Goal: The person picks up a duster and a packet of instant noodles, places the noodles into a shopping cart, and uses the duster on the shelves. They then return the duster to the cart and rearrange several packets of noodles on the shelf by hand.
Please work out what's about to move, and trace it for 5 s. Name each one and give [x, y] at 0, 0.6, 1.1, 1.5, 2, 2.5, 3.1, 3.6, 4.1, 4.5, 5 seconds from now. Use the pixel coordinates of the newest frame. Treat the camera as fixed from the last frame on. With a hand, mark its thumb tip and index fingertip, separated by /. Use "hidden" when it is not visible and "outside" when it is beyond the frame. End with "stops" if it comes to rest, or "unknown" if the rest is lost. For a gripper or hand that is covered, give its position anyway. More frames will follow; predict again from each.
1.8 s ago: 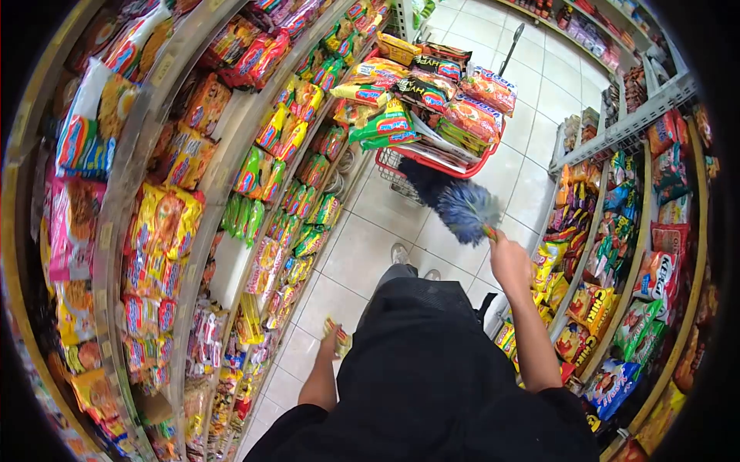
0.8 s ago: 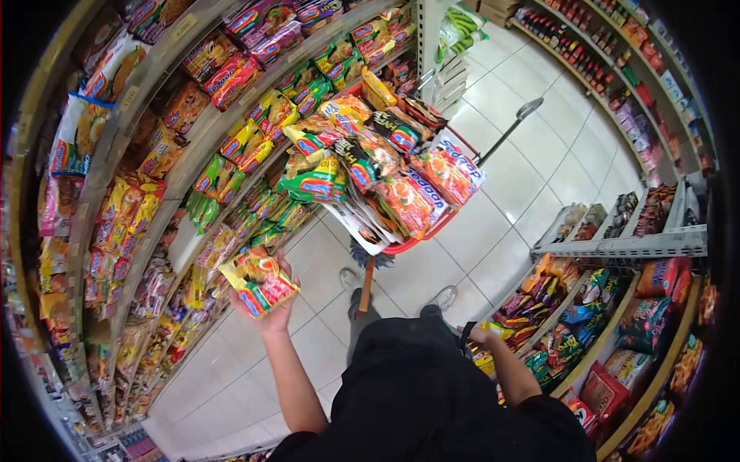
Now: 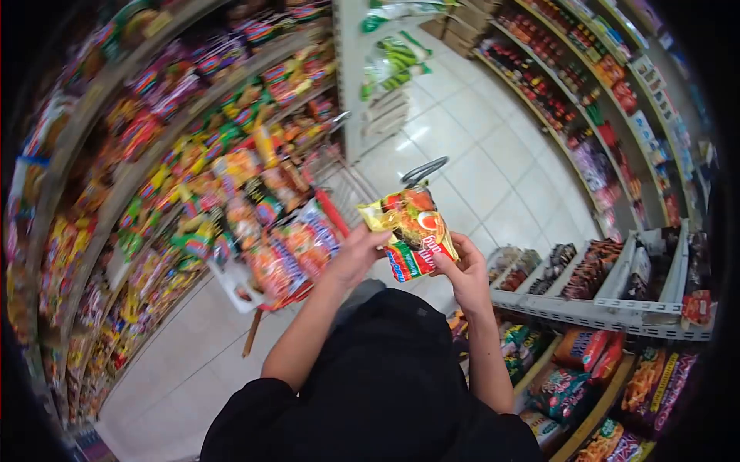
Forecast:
yellow Indomie noodle packet: [410, 233] [366, 109] [327, 89] [287, 80] [287, 79] [284, 75] [284, 72] [288, 73] [289, 76] [288, 82] [289, 71]
left hand: [388, 230]/[396, 218] [369, 121]/[355, 117] [319, 90]/[296, 91] [288, 81]/[276, 103] [283, 80]/[272, 92] [280, 75]/[269, 89] [275, 68]/[277, 69] [278, 63]/[276, 66] [265, 69]/[269, 69] [254, 78]/[258, 78] [247, 81]/[263, 66]
right hand: [436, 256]/[439, 235] [388, 113]/[386, 106] [335, 90]/[330, 81] [296, 74]/[299, 68] [294, 72]/[302, 69] [295, 60]/[298, 63] [306, 49]/[307, 56] [311, 48]/[311, 54] stops

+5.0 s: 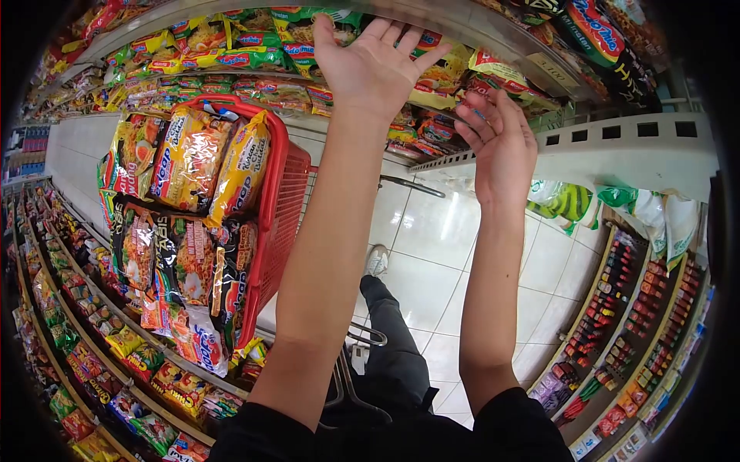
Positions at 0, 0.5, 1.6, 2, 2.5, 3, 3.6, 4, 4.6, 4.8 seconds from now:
yellow Indomie noodle packet: [437, 64] [434, 58] [422, 59] stops
left hand: [328, 11]/[406, 8] [329, 12]/[407, 13] [365, 51]/[399, 64] [364, 81]/[400, 88] [118, 439]/[136, 393] [145, 376]/[145, 362] [268, 379]/[271, 374] [252, 366]/[255, 361] [182, 329]/[185, 326] [167, 316]/[172, 315]
right hand: [504, 93]/[492, 92] [491, 106]/[481, 103] [514, 80]/[501, 81] [481, 234]/[459, 238] [395, 364]/[382, 369] [355, 386]/[347, 383] [300, 371]/[323, 365] [305, 341]/[328, 334] [200, 315]/[222, 317] [190, 303]/[211, 308]

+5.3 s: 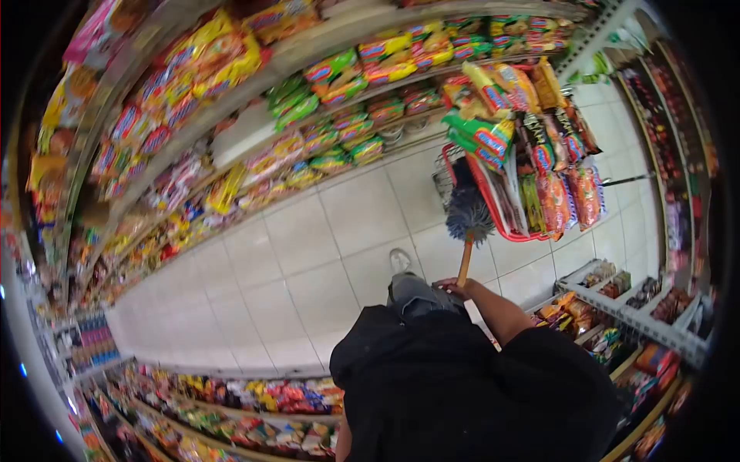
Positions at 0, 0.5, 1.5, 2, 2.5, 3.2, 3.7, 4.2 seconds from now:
blue feather duster with wooden handle: [467, 215] [469, 211] [427, 321] [364, 336] [401, 315] [471, 347] [424, 297] [302, 259]
yellow Indomie noodle packet: [486, 90] [486, 90] [497, 90] [514, 24] [439, 84] [382, 181] [292, 216] [221, 238]
left hand: [361, 356]/[362, 354] [309, 282]/[314, 280] [472, 76]/[496, 68] [490, 21]/[502, 12] [433, 41]/[459, 50] [386, 157]/[418, 189] [255, 200]/[301, 196] [198, 231]/[224, 208]
right hand: [440, 283]/[434, 286] [475, 244]/[455, 248] [372, 422]/[371, 416] [310, 383]/[315, 374] [329, 337]/[319, 340] [402, 398]/[401, 402] [432, 401]/[437, 412] [362, 340]/[377, 337]

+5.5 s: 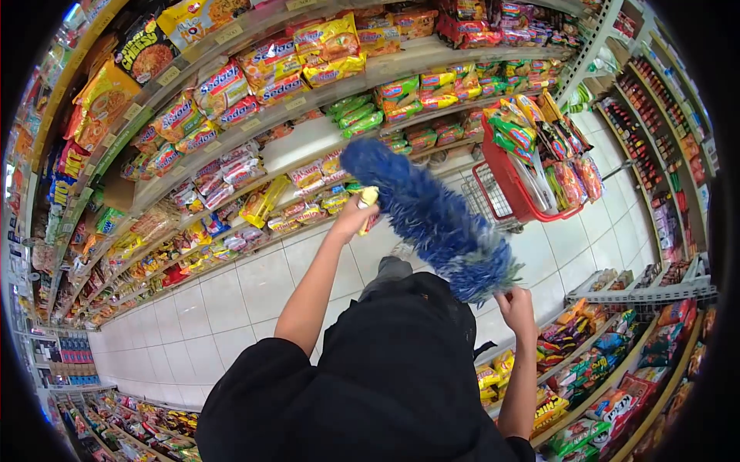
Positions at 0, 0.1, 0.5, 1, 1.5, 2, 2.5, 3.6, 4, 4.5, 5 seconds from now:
blue feather duster with wooden handle: [435, 225] [457, 221] [463, 212] [438, 210] [446, 223] [454, 240] [440, 227] [463, 219] [484, 233] [506, 249] [498, 233]
yellow Indomie noodle packet: [368, 208] [378, 204] [377, 187] [366, 173] [361, 174] [348, 161] [356, 172] [400, 181] [412, 193] [440, 177] [440, 174]
left hand: [379, 210]/[372, 198] [376, 206]/[373, 199] [360, 186]/[377, 184] [361, 166]/[380, 169] [359, 164]/[380, 162] [326, 142]/[359, 142] [341, 146]/[376, 150] [408, 198]/[408, 182] [412, 204]/[412, 182] [425, 169]/[441, 176] [443, 169]/[460, 181]
right hand: [499, 289]/[506, 292] [503, 286]/[508, 290] [497, 292]/[504, 298] [492, 293]/[501, 299] [491, 299]/[501, 299] [502, 323]/[513, 328] [494, 313]/[505, 321] [497, 311]/[503, 319] [502, 320]/[505, 323] [508, 334]/[507, 337] [495, 332]/[497, 332]

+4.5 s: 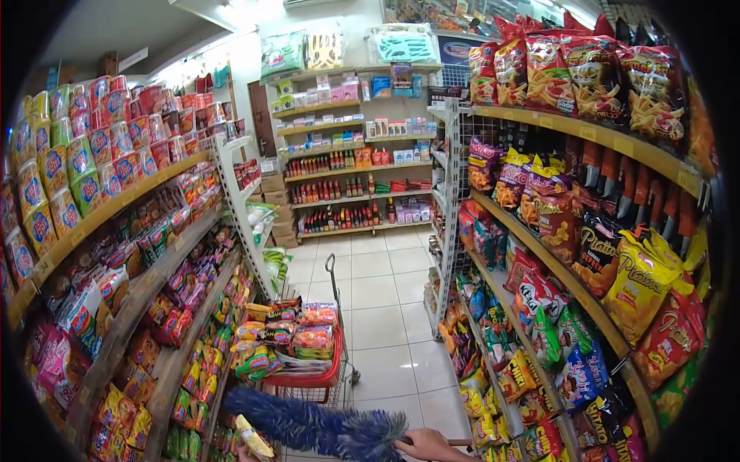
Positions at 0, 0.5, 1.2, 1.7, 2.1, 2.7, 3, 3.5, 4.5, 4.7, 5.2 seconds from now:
blue feather duster with wooden handle: [321, 427] [304, 429] [312, 434] [320, 433] [322, 426] [304, 448] [321, 437] [328, 435] [293, 402] stops
yellow Indomie noodle packet: [253, 438] [248, 438] [245, 452] [227, 446] [234, 423] [223, 456] [224, 454] [233, 437] outside outside [225, 413]
left hand: [241, 444]/[254, 436] [245, 435]/[262, 428] [233, 447]/[243, 448] [210, 444]/[219, 435] [222, 440]/[232, 429] [211, 446]/[219, 432] [206, 454]/[215, 441] [217, 445]/[220, 435] outside outside [210, 420]/[211, 410]
right hand: [394, 444]/[403, 441] [386, 455]/[392, 450] [382, 447]/[398, 443] [417, 443]/[427, 439] [409, 445]/[423, 444] [396, 454]/[409, 448] [415, 444]/[426, 437] [413, 443]/[426, 438] [309, 403]/[308, 409] [291, 395]/[285, 401] [396, 450]/[406, 454]

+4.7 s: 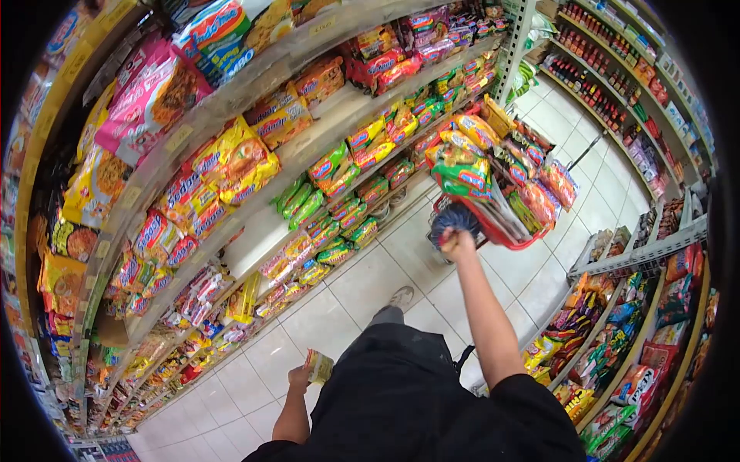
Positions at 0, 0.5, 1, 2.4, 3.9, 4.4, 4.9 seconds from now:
blue feather duster with wooden handle: [453, 225] [466, 216] stops
yellow Indomie noodle packet: [319, 366] [388, 217] [622, 265] [590, 84] [476, 73] stops
left hand: [311, 368]/[310, 367] [363, 218]/[371, 200] [619, 248]/[628, 258] [595, 85]/[587, 88] [479, 77]/[470, 85] [482, 64]/[467, 84] [482, 64]/[472, 88]
right hand: [458, 226]/[448, 227] [469, 349]/[466, 355] [618, 297]/[614, 290] [599, 97]/[588, 74] [489, 72]/[485, 71] [481, 71]/[478, 68] [482, 72]/[483, 70]

